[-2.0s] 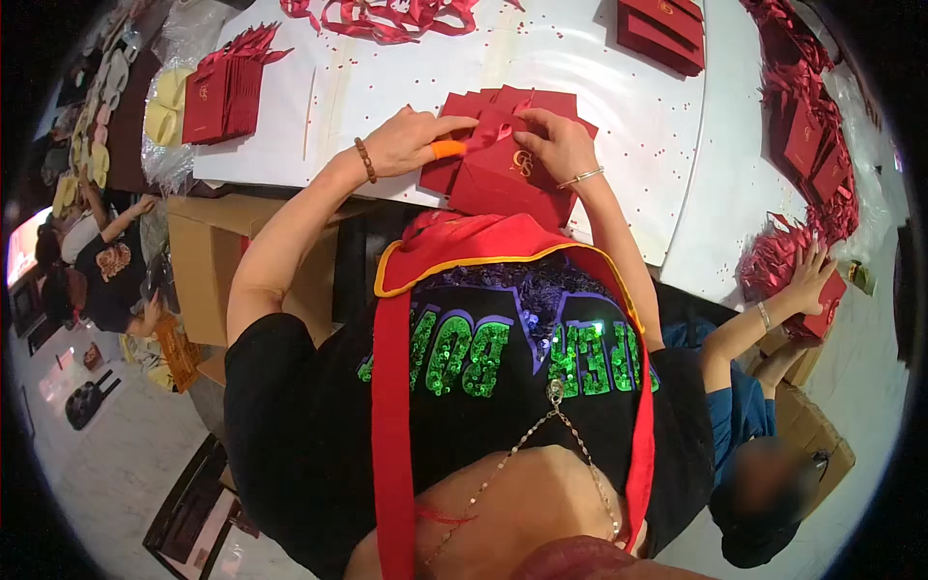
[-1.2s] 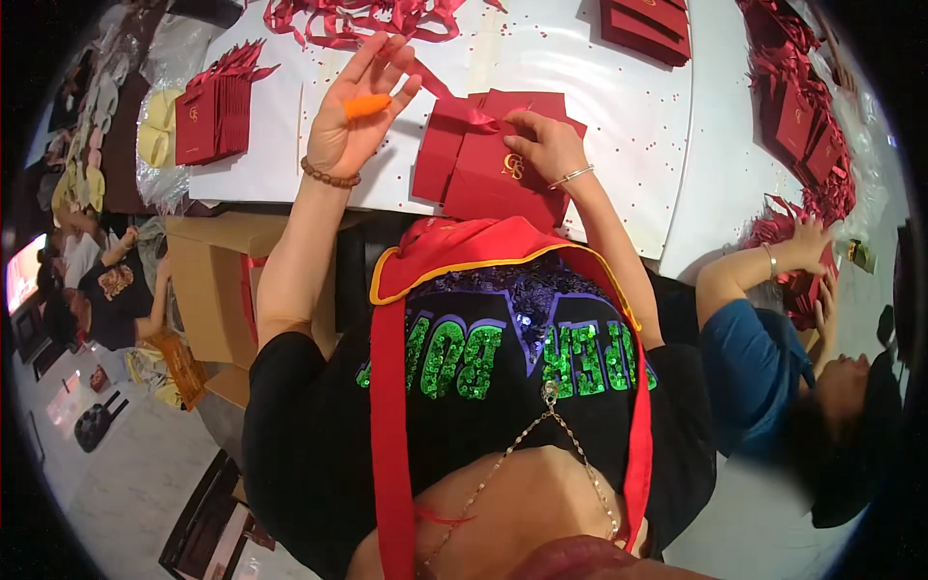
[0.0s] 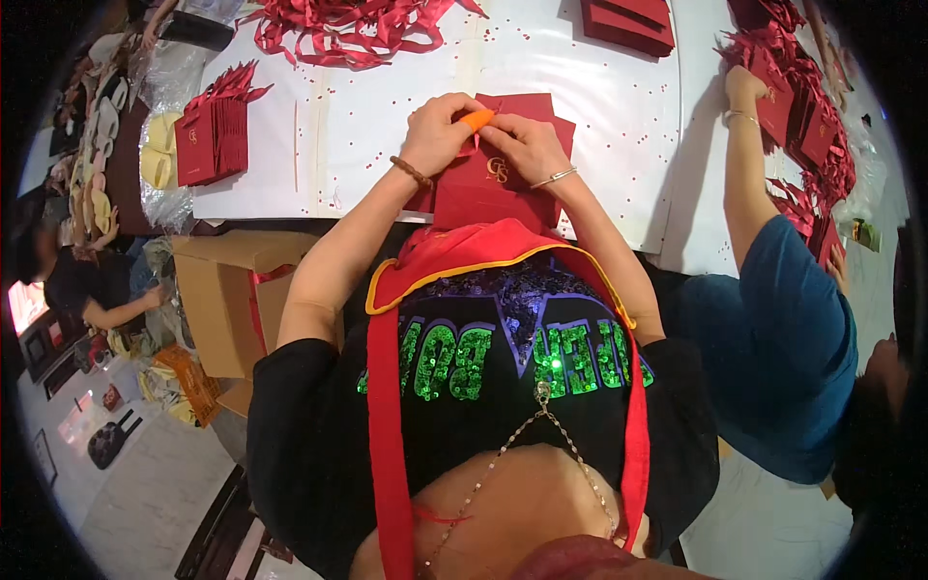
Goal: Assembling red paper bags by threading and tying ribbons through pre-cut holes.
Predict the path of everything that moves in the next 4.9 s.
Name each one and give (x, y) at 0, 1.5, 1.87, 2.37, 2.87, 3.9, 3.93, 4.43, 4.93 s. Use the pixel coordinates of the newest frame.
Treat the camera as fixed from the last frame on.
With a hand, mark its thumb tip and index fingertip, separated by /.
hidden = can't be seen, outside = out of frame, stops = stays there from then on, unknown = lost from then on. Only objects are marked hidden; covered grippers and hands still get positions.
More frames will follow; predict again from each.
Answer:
red paper bag with gold logo: (490, 186) (511, 185) (510, 188) (510, 190) (517, 190) (495, 184) (494, 184) (482, 180) (475, 179)
red satin ribbon: (477, 141) (495, 172) (489, 112) (486, 109) (479, 112) (466, 189) (465, 189) (445, 161) (494, 57)
left hand: (482, 116)/(484, 111) (513, 136)/(514, 133) (512, 148)/(515, 135) (508, 145)/(516, 126) (515, 146)/(518, 131) (513, 134)/(506, 138) (512, 133)/(506, 138) (517, 92)/(512, 94) (484, 20)/(486, 24)
right hand: (488, 132)/(485, 125) (529, 161)/(543, 148) (523, 159)/(536, 143) (527, 155)/(531, 144) (528, 158)/(534, 144) (525, 156)/(525, 143) (524, 155)/(524, 143) (523, 158)/(527, 147) (524, 162)/(530, 150)

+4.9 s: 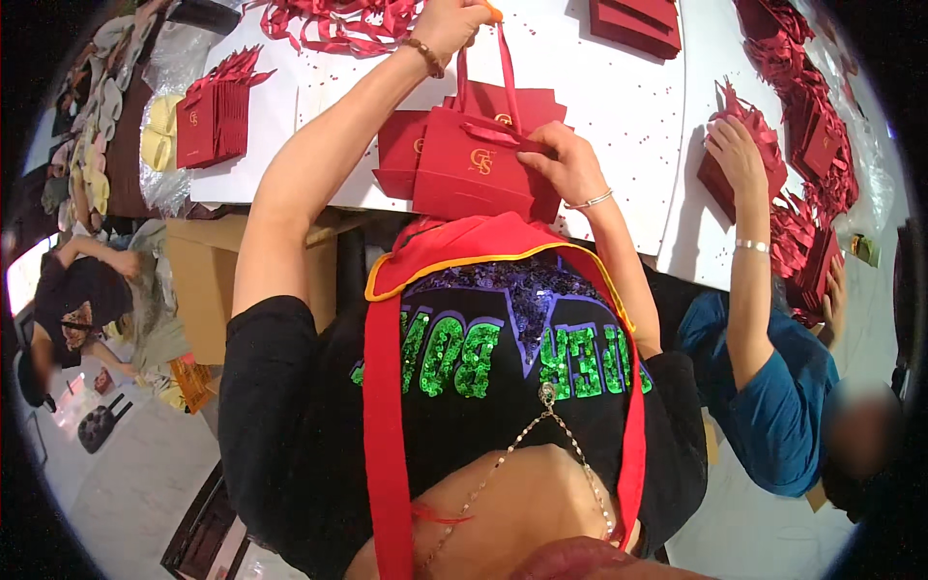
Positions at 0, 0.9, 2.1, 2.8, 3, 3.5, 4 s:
red paper bag with gold logo: (476, 171) (522, 155) (520, 169) (517, 175) (518, 175) (511, 180) (511, 181)
red satin ribbon: (502, 51) (523, 69) (524, 91) (524, 87) (523, 85) (522, 81) hidden
red satin ribbon: hidden hidden (377, 94) (421, 66) (423, 65) (426, 66) (419, 64)
left hand: (494, 13)/(496, 17) (505, 91)/(496, 69) (454, 76)/(445, 76) (510, 119)/(512, 109) (512, 118)/(514, 109) (516, 116)/(521, 106) (515, 116)/(506, 108)
right hand: (526, 156)/(533, 145) (538, 125)/(548, 106) (525, 133)/(538, 117) (527, 131)/(533, 113) (525, 132)/(531, 113) (523, 132)/(529, 111) (528, 145)/(537, 127)

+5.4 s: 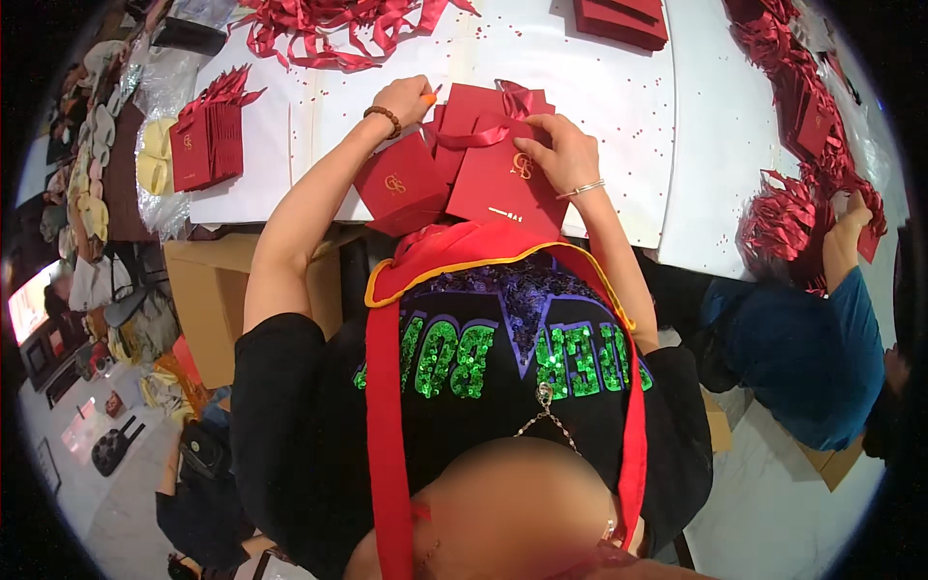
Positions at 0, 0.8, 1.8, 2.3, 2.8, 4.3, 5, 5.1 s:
red satin ribbon: (464, 139) (562, 127) stops
left hand: (434, 94)/(423, 94) (526, 125)/(521, 120) (536, 145)/(541, 138) (537, 143)/(544, 131) (544, 148)/(546, 137) (545, 146)/(553, 130) (540, 145)/(546, 137) (541, 146)/(548, 136)
right hand: (519, 141)/(529, 123) (556, 160)/(567, 147) (549, 157)/(561, 138) (554, 155)/(557, 142) stops

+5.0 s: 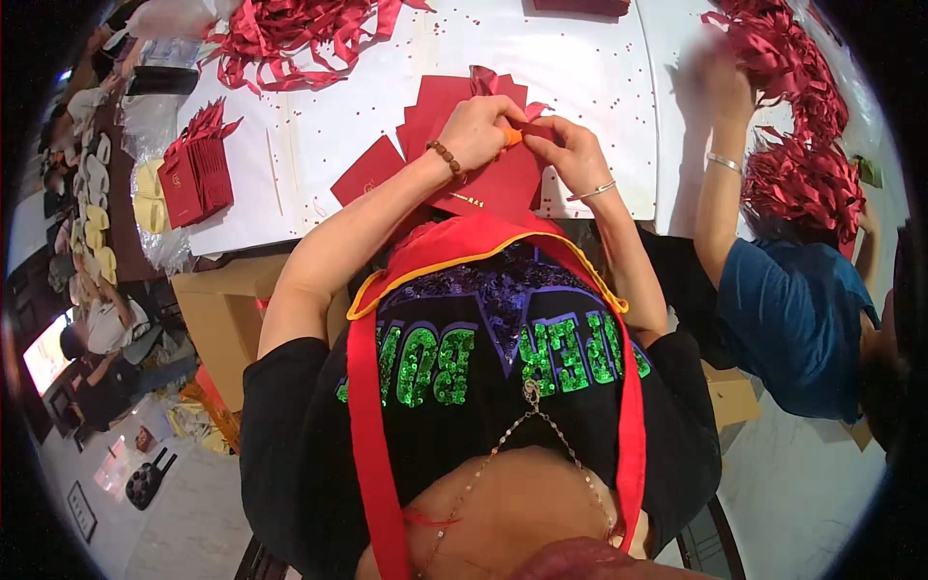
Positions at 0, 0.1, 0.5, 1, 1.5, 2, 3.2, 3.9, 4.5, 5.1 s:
red paper bag with gold logo: (502, 177) (500, 176) (502, 176) (501, 178) (489, 179) (474, 175) (468, 183) (479, 149) (411, 107) (253, 153)
red satin ribbon: (484, 80) (480, 79) (482, 78) (480, 77) (466, 69) hidden hidden (488, 57) (458, 24) (334, 62)
red satin ribbon: (534, 110) (532, 109) (535, 109) (533, 108) (518, 95) (454, 159) (463, 151) (485, 89) (465, 52) hidden
left hand: (513, 131)/(519, 121) (514, 131)/(521, 120) (517, 132)/(524, 117) (515, 128)/(519, 121) (514, 121)/(512, 106) (509, 119)/(507, 127) (493, 100)/(487, 95) (459, 25)/(464, 8) (393, 69)/(386, 46) (310, 142)/(306, 131)
right hand: (531, 140)/(530, 127) (530, 140)/(529, 127) (531, 140)/(526, 126) (529, 139)/(530, 128) (530, 137)/(529, 124) (522, 141)/(522, 126) (523, 142)/(522, 130) (526, 131)/(548, 91) (506, 70)/(524, 52) (475, 134)/(482, 103)

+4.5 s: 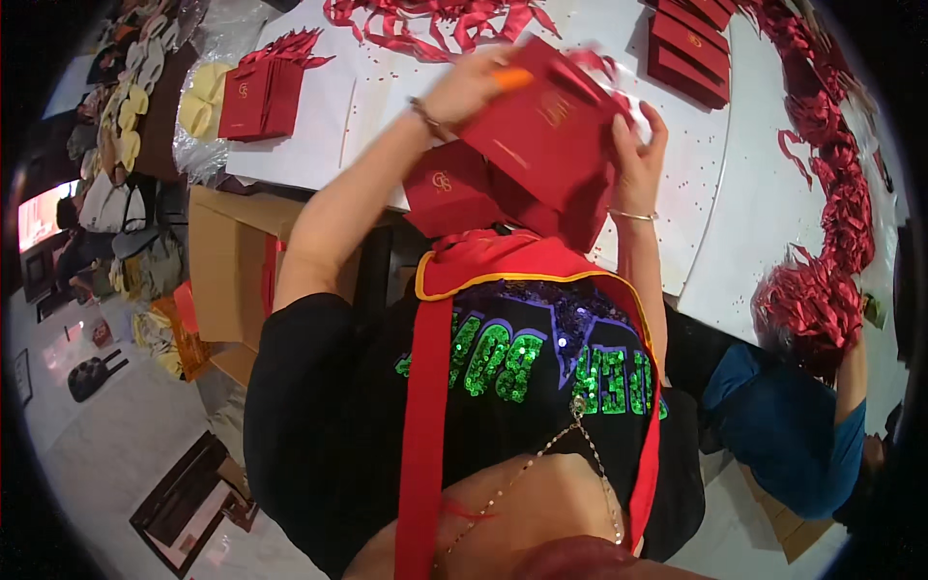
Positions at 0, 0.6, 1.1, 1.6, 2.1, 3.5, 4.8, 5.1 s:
red paper bag with gold logo: (542, 123) (345, 94) (343, 102) stops
red paper bag with gold logo: (450, 190) (450, 190) (439, 145) (550, 172) (554, 179) (555, 175) (552, 201) (552, 201)
red satin ribbon: (592, 62) (430, 50) (342, 63) stops
red satin ribbon: (618, 101) hidden hidden (346, 77) stops
red satin ribbon: hidden hidden hidden hidden (469, 50) (437, 97) (459, 105) (463, 104)
left hand: (516, 75)/(512, 51) (394, 108)/(393, 95) (436, 101)/(435, 90) (481, 49)/(465, 35) (451, 49)/(430, 20) (512, 132)/(515, 126) (542, 157)/(538, 152) (544, 160)/(543, 153)
right hand: (619, 123)/(635, 112) (564, 166)/(580, 140) (556, 197)/(558, 168) (578, 169)/(586, 147) (582, 173)/(589, 154) (585, 178)/(589, 160) (563, 171)/(568, 157) (561, 172)/(568, 157)

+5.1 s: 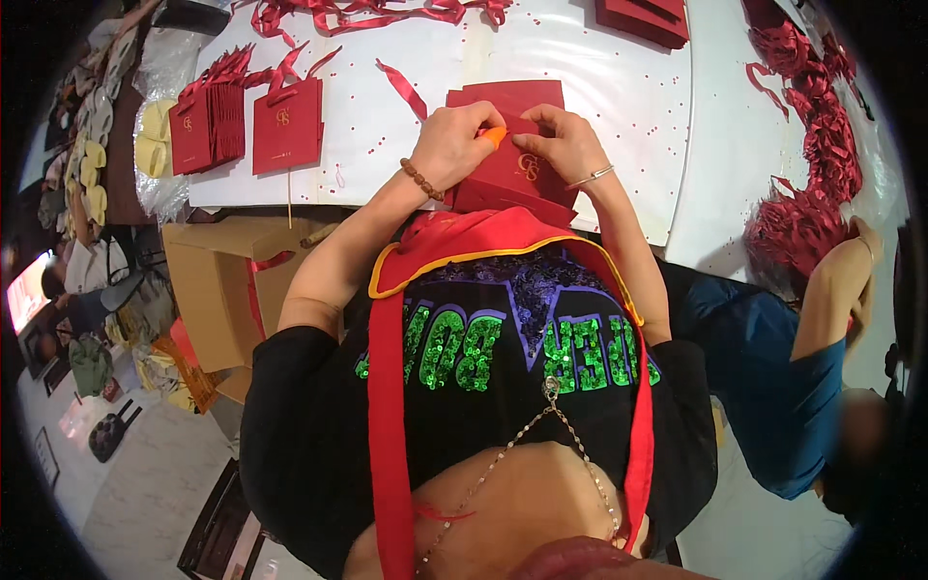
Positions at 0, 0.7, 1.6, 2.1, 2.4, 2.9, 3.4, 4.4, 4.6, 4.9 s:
red paper bag with gold logo: (515, 171) (517, 172) (491, 173) (488, 167) (494, 166) (509, 164) (495, 164) (519, 168) (536, 182) (528, 181)
red satin ribbon: (405, 90) (408, 92) (460, 147) (437, 137) (456, 138) (455, 124) (421, 79) (434, 114) (438, 139) (459, 129)
left hand: (498, 131)/(497, 124) (501, 125)/(504, 119) (492, 116)/(488, 122) (486, 130)/(482, 135) (507, 109)/(503, 116) (431, 77)/(413, 119) (371, 49)/(405, 39) (498, 125)/(527, 108) (515, 161)/(536, 139) (526, 153)/(530, 131)
right hand: (520, 139)/(525, 122) (523, 140)/(525, 121) (508, 147)/(514, 127) (507, 151)/(510, 131) (511, 145)/(516, 127) (514, 139)/(524, 119) (496, 139)/(502, 116) (549, 156)/(558, 140) stops

